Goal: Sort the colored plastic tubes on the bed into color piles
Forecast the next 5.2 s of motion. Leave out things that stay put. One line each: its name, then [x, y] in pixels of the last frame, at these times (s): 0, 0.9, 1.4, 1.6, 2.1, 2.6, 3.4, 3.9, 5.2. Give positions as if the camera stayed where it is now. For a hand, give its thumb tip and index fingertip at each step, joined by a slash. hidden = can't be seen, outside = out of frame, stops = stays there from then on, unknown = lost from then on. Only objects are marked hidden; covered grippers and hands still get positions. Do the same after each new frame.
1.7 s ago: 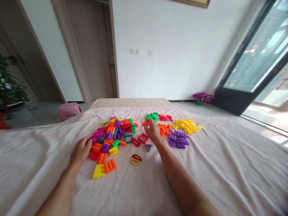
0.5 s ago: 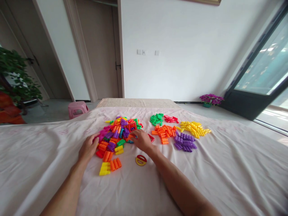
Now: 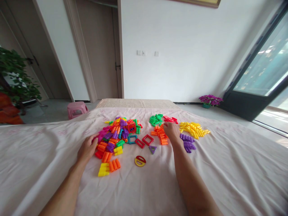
green tube block: [120, 143] [120, 143] [123, 141] [135, 128] hidden hidden hidden hidden hidden
green tube block: [138, 130] [138, 130] [138, 130] [138, 130] [138, 130] [138, 129] [148, 121] [146, 121] [146, 121]
right hand: [165, 126]/[164, 128] [125, 145]/[122, 141] [125, 142]/[124, 140] [137, 131]/[136, 130] [152, 123]/[152, 119] [138, 131]/[138, 127] [152, 124]/[149, 119] [141, 131]/[137, 131] [144, 129]/[141, 129]

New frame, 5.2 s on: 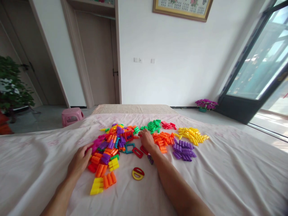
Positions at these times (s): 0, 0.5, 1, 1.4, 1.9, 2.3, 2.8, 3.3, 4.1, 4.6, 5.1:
small red tube piece: [140, 134] [161, 122] hidden hidden hidden hidden hidden hidden hidden hidden hidden
orange tube block: hidden hidden hidden hidden [135, 128] [135, 128] [135, 129] [162, 130] hidden hidden hidden
stack of red square magnetic tiles: [129, 136] [129, 136] [129, 136] [129, 136] [129, 136] [129, 136] [129, 136] [129, 136] [129, 135] [136, 133] [146, 145]
right hand: [142, 136]/[139, 136] [160, 125]/[158, 122] unknown

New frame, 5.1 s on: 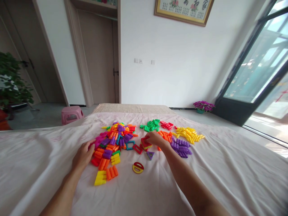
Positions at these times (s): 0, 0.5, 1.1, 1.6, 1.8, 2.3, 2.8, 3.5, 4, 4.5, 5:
stack of red square magnetic tiles: [146, 142] [144, 145] [145, 144] [143, 143] [145, 142] [129, 150] [127, 157] stops
red square magnetic frame: [144, 148] [144, 148] [145, 148] [143, 148] [144, 145] [128, 154] [127, 161] stops
purple tube block: [128, 137] [128, 137] [128, 137] [128, 137] [128, 137] [128, 137] [128, 137] [133, 135] [169, 133] [174, 140] hidden
right hand: [148, 142]/[145, 140] [142, 148]/[141, 139] [148, 138]/[146, 135] [142, 148]/[143, 135] [144, 147]/[145, 133] [129, 159]/[126, 140] [130, 140]/[129, 137] [135, 134]/[134, 135] [170, 132]/[169, 132] [169, 142]/[172, 135] [169, 140]/[168, 137]

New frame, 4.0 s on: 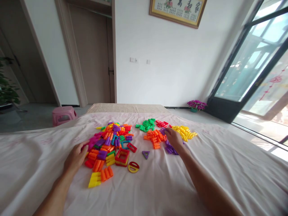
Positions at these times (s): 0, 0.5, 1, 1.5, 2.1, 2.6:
purple tube block: [164, 131] [169, 139] hidden hidden hidden hidden
orange tube block: hidden hidden [165, 137] [136, 129] hidden hidden
right hand: [165, 131]/[164, 131] [164, 140]/[167, 134] [164, 139]/[163, 136] [138, 138]/[135, 136] [135, 136]/[134, 131] [134, 137]/[132, 134]

